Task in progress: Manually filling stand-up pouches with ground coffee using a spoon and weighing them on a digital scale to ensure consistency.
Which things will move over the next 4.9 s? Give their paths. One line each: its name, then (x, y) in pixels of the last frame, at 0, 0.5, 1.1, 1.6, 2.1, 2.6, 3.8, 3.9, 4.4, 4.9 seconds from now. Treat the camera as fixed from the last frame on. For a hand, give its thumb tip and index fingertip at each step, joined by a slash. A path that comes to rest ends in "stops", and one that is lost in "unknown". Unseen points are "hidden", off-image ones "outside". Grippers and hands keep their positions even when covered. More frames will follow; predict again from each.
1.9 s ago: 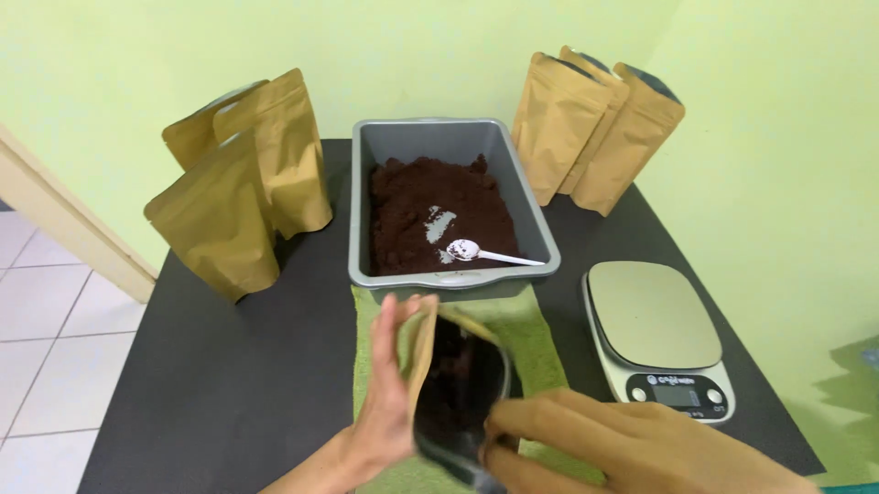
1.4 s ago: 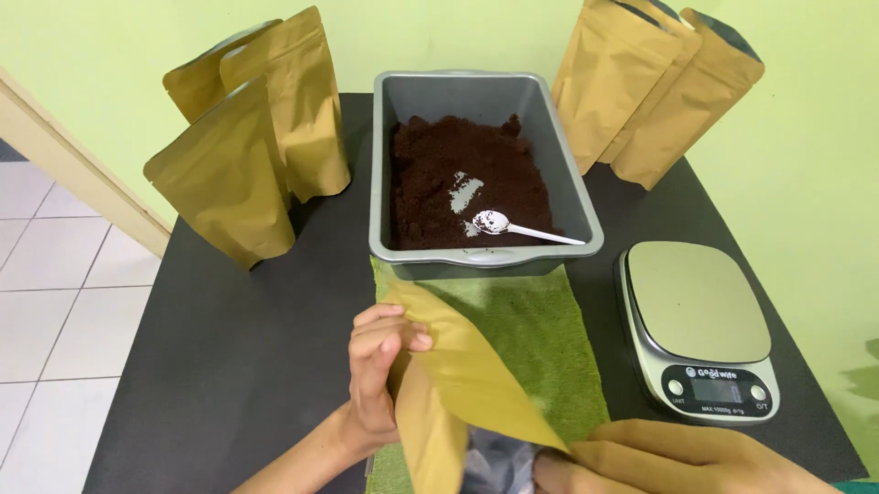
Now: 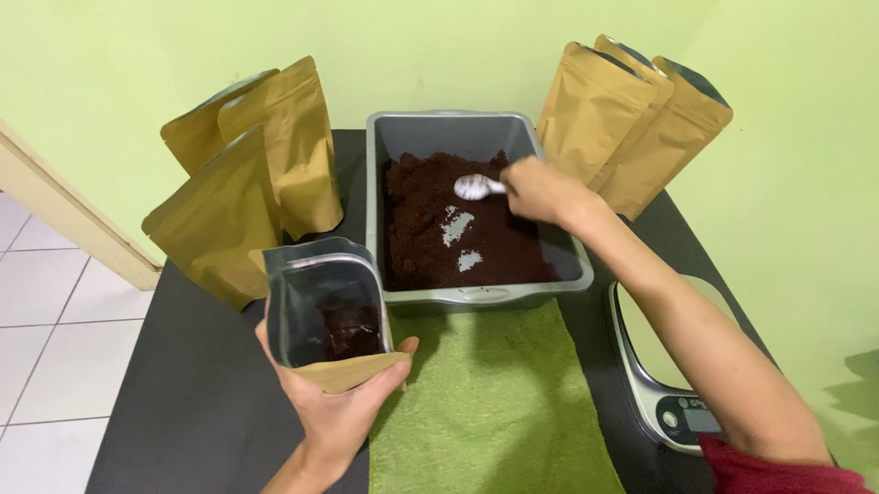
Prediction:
kraft stand-up pouch: (330, 329) (350, 319) (361, 318) (353, 315) (361, 310) (372, 311) (372, 310) (374, 312) stops
white plastic spoon: (494, 187) (445, 184) (487, 190) (476, 239) (449, 176) (483, 202) (462, 202) (437, 216) (462, 231) (472, 181)
left hand: (413, 359)/(296, 305) (416, 344)/(293, 281) (417, 345)/(295, 283) (411, 344)/(294, 279) (415, 345)/(298, 276) (421, 344)/(308, 276) stops
right hand: (519, 191)/(516, 205) (455, 180)/(458, 189) (508, 197)/(509, 200) (499, 232)/(495, 238) (465, 178)/(465, 177) (516, 192)/(498, 198) (474, 202)/(484, 210) (458, 220)/(459, 220) (473, 219)/(477, 228) (489, 187)/(491, 182)

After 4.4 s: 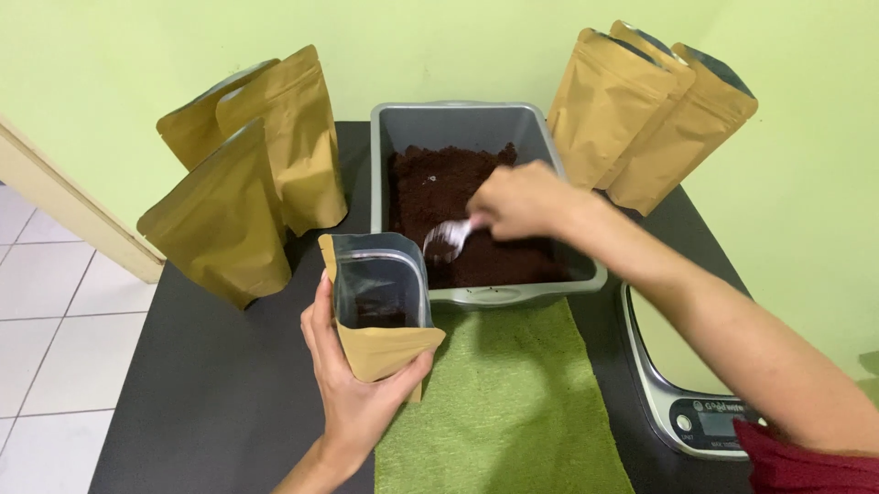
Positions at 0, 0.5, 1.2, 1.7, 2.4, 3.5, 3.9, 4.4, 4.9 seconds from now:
kraft stand-up pouch: (380, 316) (383, 317) (333, 311) (333, 311) (362, 307) (360, 304) (366, 306) (365, 306) (382, 305)
white plastic spoon: (468, 226) (479, 174) (485, 189) (450, 144) (470, 185) (483, 223) (490, 200) (499, 226) (511, 220)
left hand: (430, 350)/(318, 278) (430, 351)/(317, 277) (410, 336)/(296, 295) (407, 332)/(286, 278) (424, 343)/(292, 274) (419, 335)/(290, 271) (424, 338)/(296, 269) (427, 339)/(297, 270) (429, 339)/(315, 270)
right hand: (480, 215)/(484, 223) (496, 180)/(499, 175) (504, 190)/(507, 195) (458, 142)/(470, 152) (509, 172)/(486, 178) (509, 208)/(497, 220) (519, 205)/(510, 194) (525, 221)/(515, 225) (535, 227)/(531, 216)

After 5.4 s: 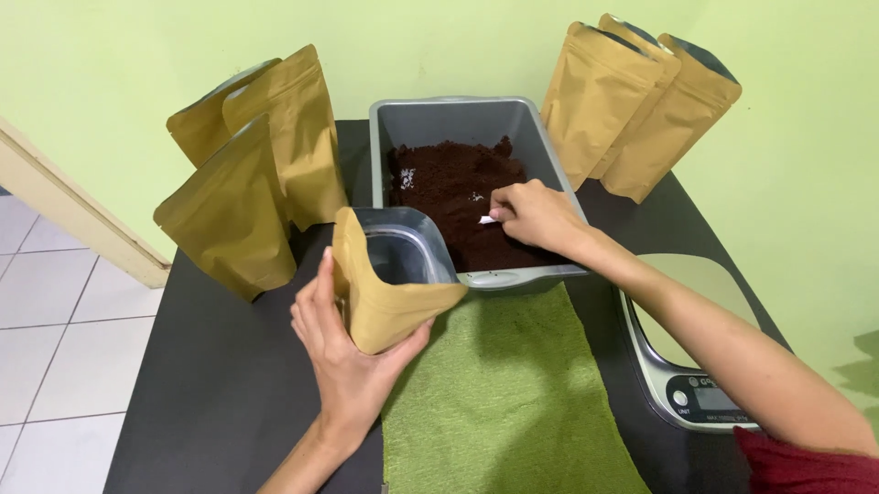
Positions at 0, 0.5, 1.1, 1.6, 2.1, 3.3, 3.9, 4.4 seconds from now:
white plastic spoon: (490, 218) (522, 210) (549, 201) (529, 216) (438, 244) (496, 218) (545, 186) (432, 235)
left hand: (429, 321)/(320, 256) (420, 317)/(335, 249) (399, 315)/(353, 251) (398, 315)/(361, 252) (408, 314)/(343, 248) (406, 314)/(332, 251) stops
right hand: (502, 211)/(506, 225) (536, 202)/(537, 219) (563, 187)/(568, 210) (537, 204)/(544, 227) (459, 240)/(449, 230) (511, 209)/(506, 220) (556, 174)/(567, 200) (447, 234)/(440, 224)

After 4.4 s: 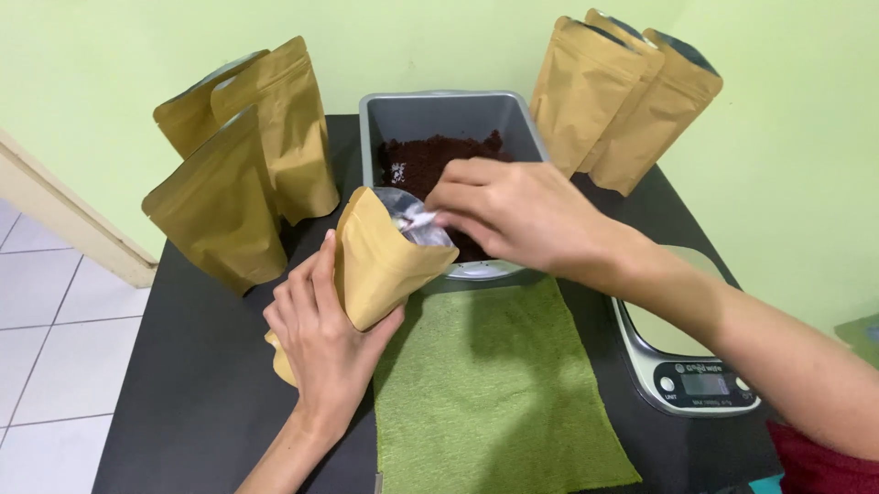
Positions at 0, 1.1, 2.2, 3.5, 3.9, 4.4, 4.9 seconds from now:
white plastic spoon: (423, 218) (461, 212) (457, 212) (455, 209) (503, 182) (478, 185) (468, 165)
right hand: (438, 216)/(431, 207) (477, 203)/(477, 218) (474, 202)/(474, 215) (466, 198)/(470, 215) (520, 172)/(523, 194) (498, 168)/(512, 192) (494, 164)/(492, 164)

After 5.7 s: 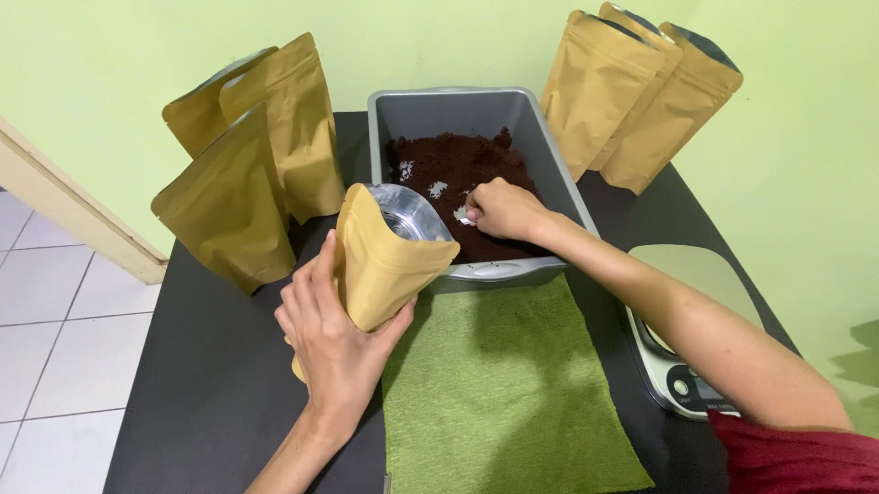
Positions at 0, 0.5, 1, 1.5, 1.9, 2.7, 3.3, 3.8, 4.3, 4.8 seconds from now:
white plastic spoon: (468, 217) (513, 191) (481, 194) (482, 138) (480, 182) (483, 210) (514, 168) (453, 177) (466, 164) (442, 216)
right hand: (482, 210)/(481, 226) (522, 180)/(522, 201) (494, 180)/(497, 205) (505, 143)/(505, 141) (506, 184)/(501, 187) (500, 199)/(496, 219) (532, 151)/(545, 178) (477, 177)/(476, 174) (491, 166)/(480, 170) (449, 208)/(454, 215)

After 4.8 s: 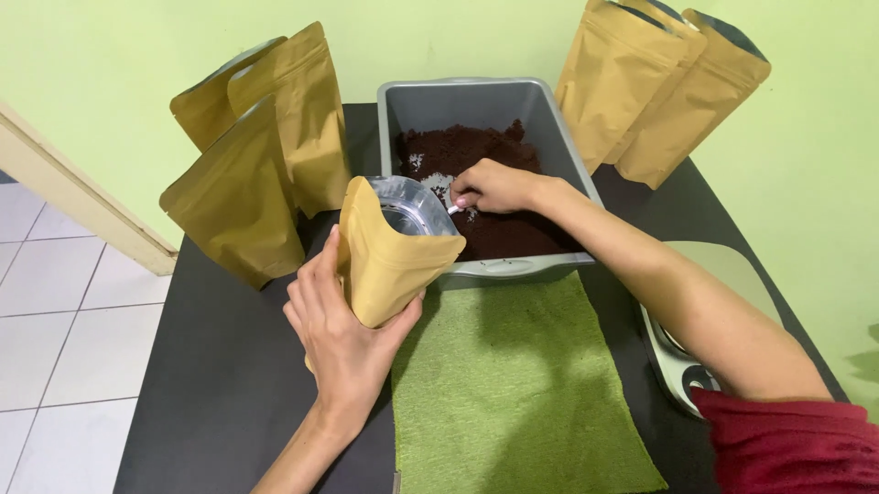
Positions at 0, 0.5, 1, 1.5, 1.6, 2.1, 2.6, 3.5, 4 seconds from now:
kraft stand-up pouch: (390, 262) (392, 262) (394, 264) (396, 269) (395, 268) (406, 271) (518, 304) (530, 314) (518, 340)
white plastic spoon: (455, 209) (506, 183) (545, 131) (436, 224) (449, 219) (550, 217) (575, 247) stops
left hand: (417, 293)/(333, 233) (420, 296)/(336, 235) (423, 297)/(341, 237) (422, 297)/(339, 237) (422, 296)/(339, 236) (462, 315)/(344, 240) (591, 373)/(440, 271) (476, 362)/(473, 326) (479, 387)/(481, 365)
right hand: (461, 201)/(467, 208) (519, 172)/(521, 190) (559, 116)/(580, 143) (476, 182)/(469, 207) (481, 194)/(475, 202) (565, 211)/(578, 207) (594, 321)/(560, 279) (572, 364)/(571, 368) (581, 381)/(573, 380)

